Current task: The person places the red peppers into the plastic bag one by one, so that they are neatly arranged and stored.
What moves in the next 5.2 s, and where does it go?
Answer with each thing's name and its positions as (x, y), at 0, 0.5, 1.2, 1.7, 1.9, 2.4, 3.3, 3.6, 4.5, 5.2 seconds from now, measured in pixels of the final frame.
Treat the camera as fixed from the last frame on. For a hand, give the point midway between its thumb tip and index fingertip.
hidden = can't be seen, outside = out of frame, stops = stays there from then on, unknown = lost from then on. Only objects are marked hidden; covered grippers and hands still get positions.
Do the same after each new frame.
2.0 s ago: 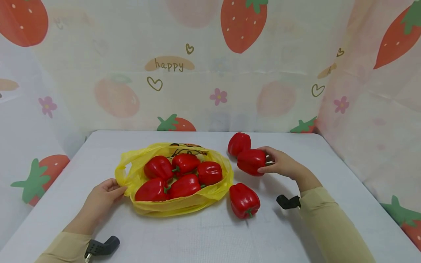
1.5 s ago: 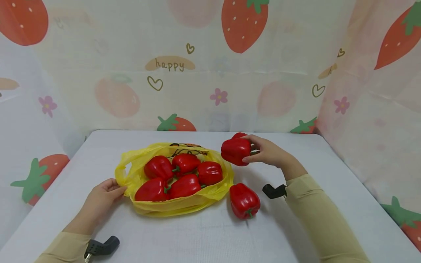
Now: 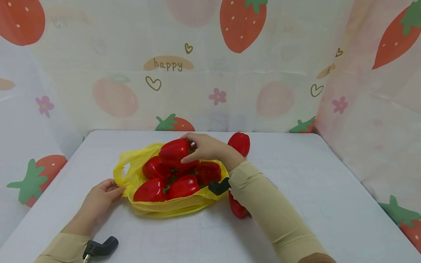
red bell pepper: (176, 153) (170, 154) (162, 163) stops
red bell pepper: (237, 207) (237, 207) (237, 207) (237, 207) (237, 207) (237, 207) (237, 207) (237, 207) (237, 207) (247, 203)
right hand: (180, 151) (174, 152) (169, 160) (171, 161) (173, 160) (177, 157) (206, 150) (216, 157) (231, 182) (233, 189)

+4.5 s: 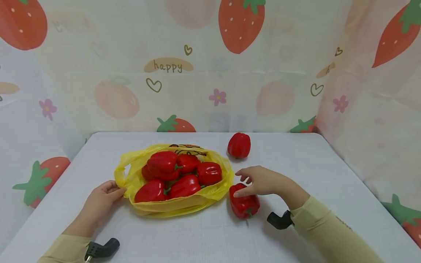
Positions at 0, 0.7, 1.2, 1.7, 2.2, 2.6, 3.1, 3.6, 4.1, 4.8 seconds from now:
red bell pepper: (244, 201) (244, 200) (247, 193) (249, 186) (249, 186) (250, 181) (246, 169) (229, 159) (210, 155) (196, 156)
right hand: (231, 182) (234, 189) (241, 186) (246, 181) (247, 181) (248, 176) (244, 166) (228, 156) (211, 151) (197, 152)

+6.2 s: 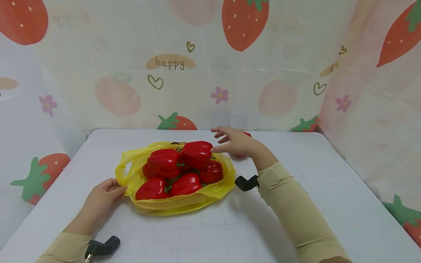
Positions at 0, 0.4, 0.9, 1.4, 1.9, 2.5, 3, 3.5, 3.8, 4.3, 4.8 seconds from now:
red bell pepper: (246, 135) (246, 135) (246, 135) (246, 135) (241, 143) (238, 143) (239, 142) (243, 138) (243, 133) (239, 127) (229, 129)
right hand: (208, 140) (226, 134) (240, 133) (243, 135) (241, 139) (236, 141) (236, 141) (242, 138) (242, 132) (237, 127) (229, 128)

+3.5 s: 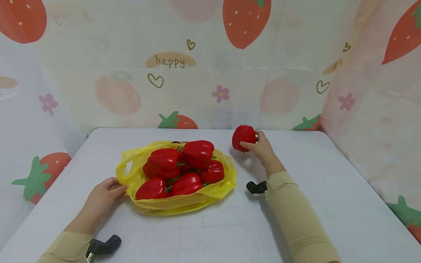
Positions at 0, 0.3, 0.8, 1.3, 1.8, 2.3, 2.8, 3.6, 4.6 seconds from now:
red bell pepper: (244, 138) (244, 133) (240, 127) (230, 129) (217, 136) (191, 164) (168, 196) (129, 251) (129, 251)
right hand: (243, 137) (244, 131) (239, 127) (230, 127) (217, 135) (204, 153) (197, 165) (166, 198) (137, 246)

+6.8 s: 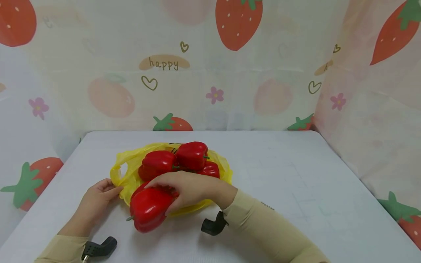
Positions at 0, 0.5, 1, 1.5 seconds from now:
red bell pepper: (151, 207) (176, 184) (187, 177) (189, 172)
right hand: (157, 198) (178, 178) (189, 171) (194, 166)

